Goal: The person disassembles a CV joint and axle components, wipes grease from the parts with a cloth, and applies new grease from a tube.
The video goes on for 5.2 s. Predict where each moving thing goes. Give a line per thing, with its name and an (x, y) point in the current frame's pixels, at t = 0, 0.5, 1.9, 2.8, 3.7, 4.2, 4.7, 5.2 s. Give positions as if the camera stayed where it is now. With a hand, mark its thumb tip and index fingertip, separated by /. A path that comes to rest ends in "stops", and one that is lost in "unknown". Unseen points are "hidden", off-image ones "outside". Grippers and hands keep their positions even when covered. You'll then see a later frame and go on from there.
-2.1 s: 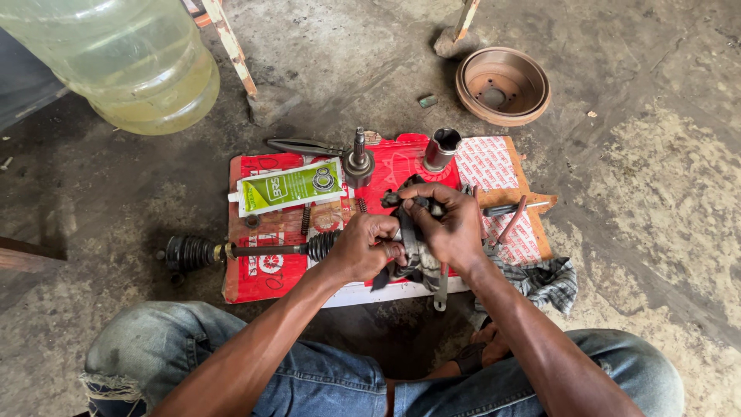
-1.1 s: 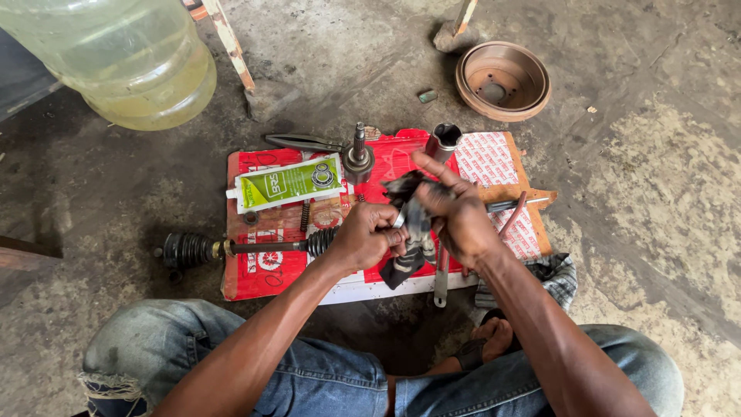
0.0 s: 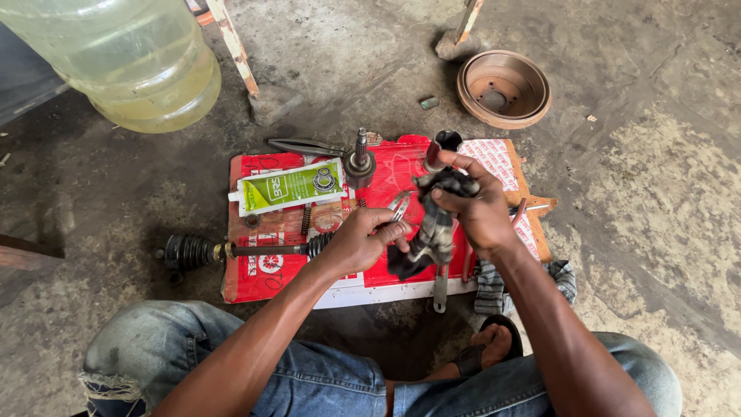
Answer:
grey checked rag: (433, 222) (413, 236) (413, 232) (411, 241) (427, 218) (408, 233) (406, 240) (416, 219)
metal boot clamp ring: (398, 208) hidden hidden hidden (392, 219) (392, 225) stops
left hand: (407, 228)/(409, 233) (398, 237)/(396, 250) (398, 227)/(393, 248) (396, 241)/(390, 261) (385, 223)/(390, 237) (394, 231)/(386, 246) (402, 239)/(411, 241) (395, 239)/(400, 244)
right hand: (435, 193)/(439, 157) (399, 212)/(393, 203) (402, 218)/(394, 192) (396, 215)/(390, 194) (431, 212)/(423, 172) (400, 213)/(400, 210) (409, 224)/(407, 215) (421, 209)/(411, 196)

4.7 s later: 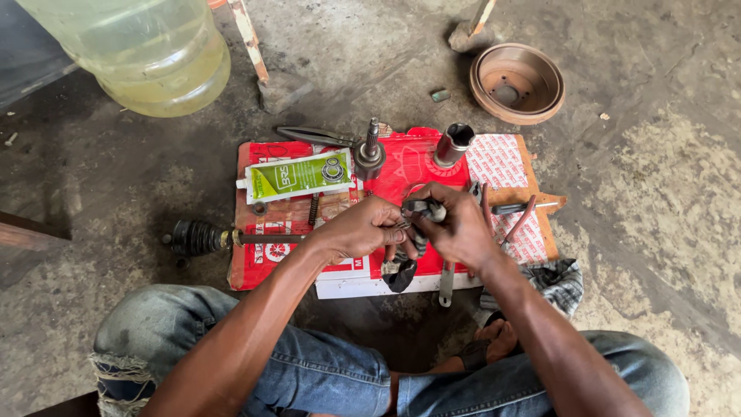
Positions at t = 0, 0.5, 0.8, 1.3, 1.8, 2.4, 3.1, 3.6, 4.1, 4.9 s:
grey checked rag: (415, 234) (425, 213) (418, 227) (422, 214) (423, 211) (442, 206) (428, 213) (429, 216) (427, 226) (428, 224)
metal boot clamp ring: (401, 226) (401, 221) (402, 222) (403, 223) (404, 225) (409, 215) (408, 216) (412, 209) (416, 201) (399, 213)
left hand: (411, 233)/(419, 236) (403, 233)/(408, 238) (407, 240)/(408, 246) (407, 244)/(411, 241) (408, 236)/(415, 232) (400, 216)/(398, 233) (404, 221)/(402, 236) (408, 220)/(411, 235) (407, 215)/(407, 226) (380, 198)/(386, 204)
right hand: (418, 218)/(416, 209) (431, 203)/(421, 190) (418, 232)/(409, 217) (423, 234)/(406, 217) (417, 201)/(414, 183) (445, 206)/(436, 186) (452, 185)/(445, 174) (427, 221)/(419, 204) (425, 208)/(423, 194) (439, 217)/(433, 200)

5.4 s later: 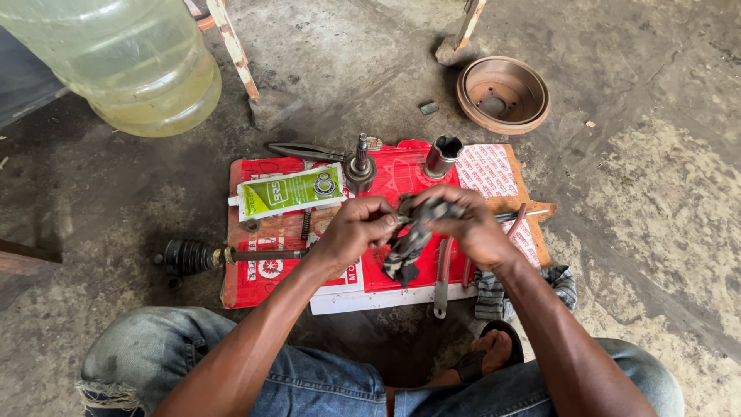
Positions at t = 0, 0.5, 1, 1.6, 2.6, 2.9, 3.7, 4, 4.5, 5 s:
metal boot clamp ring: (397, 224) (393, 231) (392, 229) (391, 227) (385, 244) (385, 248) (383, 246) (388, 255) (385, 246) (388, 244)
left hand: (395, 221)/(397, 229) (386, 229)/(385, 235) (392, 236)/(394, 240) (372, 218)/(374, 225) (396, 237)/(400, 236) (401, 247)/(405, 242) (396, 246)/(399, 238) (404, 254)/(412, 244) (399, 248)/(402, 238) (400, 251)/(405, 241)
right hand: (423, 225)/(413, 210) (418, 241)/(411, 202) (408, 243)/(404, 200) (422, 234)/(419, 203) (403, 235)/(407, 185) (403, 234)/(409, 183) (405, 240)/(410, 206) (397, 224)/(400, 203) (403, 232)/(414, 211) (413, 221)/(428, 207)

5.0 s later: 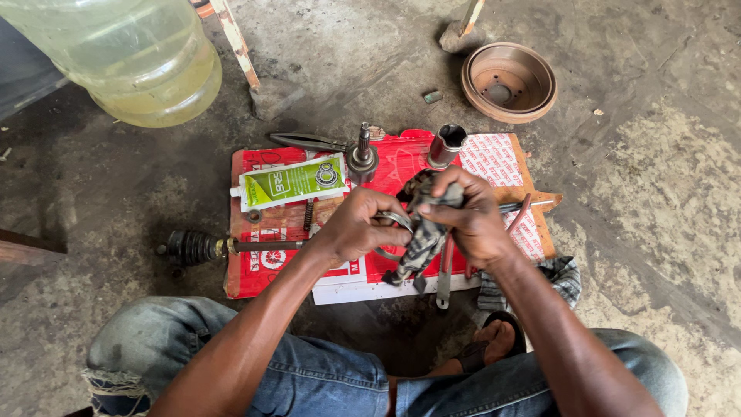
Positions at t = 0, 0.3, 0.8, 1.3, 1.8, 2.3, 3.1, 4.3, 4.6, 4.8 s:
grey checked rag: (426, 228) (426, 230) (428, 226) (411, 227) (429, 219) (414, 232) (418, 228) (417, 240) stops
metal boot clamp ring: (394, 234) (400, 237) (379, 221) (385, 226) (395, 235) (389, 223) (391, 227) (395, 214) stops
left hand: (406, 241)/(411, 231) (411, 245)/(412, 239) (368, 205)/(377, 197) (390, 201)/(394, 208) (387, 200)/(388, 214) (391, 200)/(393, 210) (388, 202)/(392, 212) (389, 202)/(390, 215) (402, 213)/(398, 230) (401, 210)/(401, 226)
right hand: (420, 210)/(436, 197) (414, 230)/(425, 216) (437, 222)/(446, 210) (405, 218)/(412, 212) (433, 198)/(433, 179) (400, 216)/(411, 203) (415, 241)/(423, 229) (408, 231)/(401, 210) (400, 226)/(403, 212) (401, 224)/(399, 207)

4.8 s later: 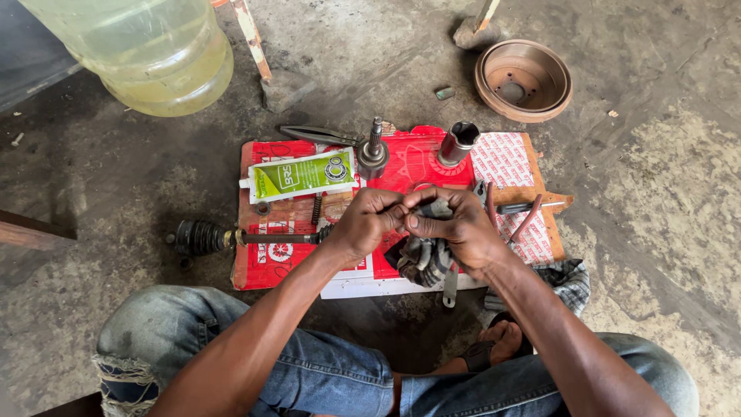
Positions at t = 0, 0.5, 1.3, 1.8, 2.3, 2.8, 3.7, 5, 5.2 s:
grey checked rag: (425, 246) (444, 223) (425, 234) (443, 223) (433, 233) (424, 235) (432, 233) (470, 278) (473, 265)
metal boot clamp ring: (402, 213) (402, 211) (406, 212) (409, 212) (409, 227) (402, 227) (406, 224) (419, 168) (415, 164)
left hand: (409, 210)/(408, 226) (392, 204)/(395, 214) (403, 229)/(407, 226) (395, 221)/(402, 221) (397, 229)/(407, 235) (394, 226)/(406, 229) (393, 226)/(402, 232) (412, 187)/(413, 186) (419, 178)/(419, 168)
right hand: (409, 224)/(408, 207) (456, 181)/(449, 160) (417, 213)/(423, 210) (451, 219)/(451, 207) (422, 211)/(420, 169) (416, 225)/(414, 181) (426, 225)/(421, 172) (454, 274)/(451, 244) (480, 250)/(466, 183)

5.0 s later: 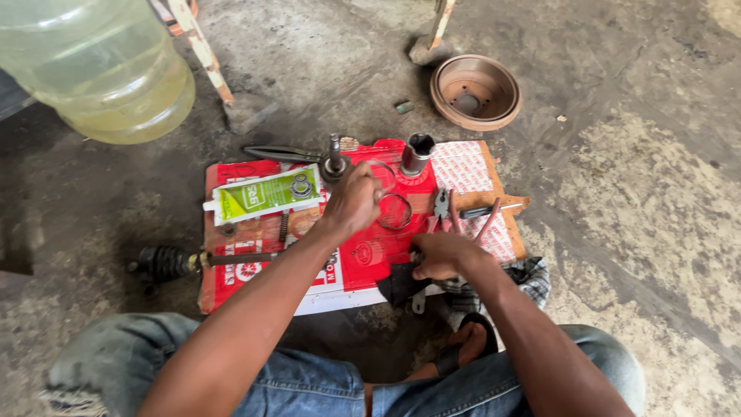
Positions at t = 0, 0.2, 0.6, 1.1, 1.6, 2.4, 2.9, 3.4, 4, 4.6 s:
grey checked rag: (434, 281) (436, 268) (453, 237) (438, 222) (408, 241) (388, 225) (391, 245) (403, 231) (393, 250) (389, 244)
metal boot clamp ring: (394, 212) (394, 212) (393, 208) (369, 212) (377, 235) (369, 238) (370, 236) (365, 238) (375, 242) (373, 230)
left hand: (374, 196)/(374, 195) (381, 187)/(380, 177) (374, 234)/(379, 230) (340, 230)/(347, 222) (350, 241)/(350, 232) (351, 245)/(354, 232) (365, 241)/(361, 238) (350, 236)/(348, 237) (358, 241)/(353, 236) (362, 234)/(363, 235)
right hand: (418, 278)/(415, 249) (442, 253)/(425, 189) (448, 205)/(448, 188) (451, 178)/(439, 190) (411, 209)/(399, 207) (392, 247)/(382, 195) (390, 227)/(390, 217) (415, 217)/(398, 189) (384, 228)/(392, 217) (389, 224)/(396, 219)

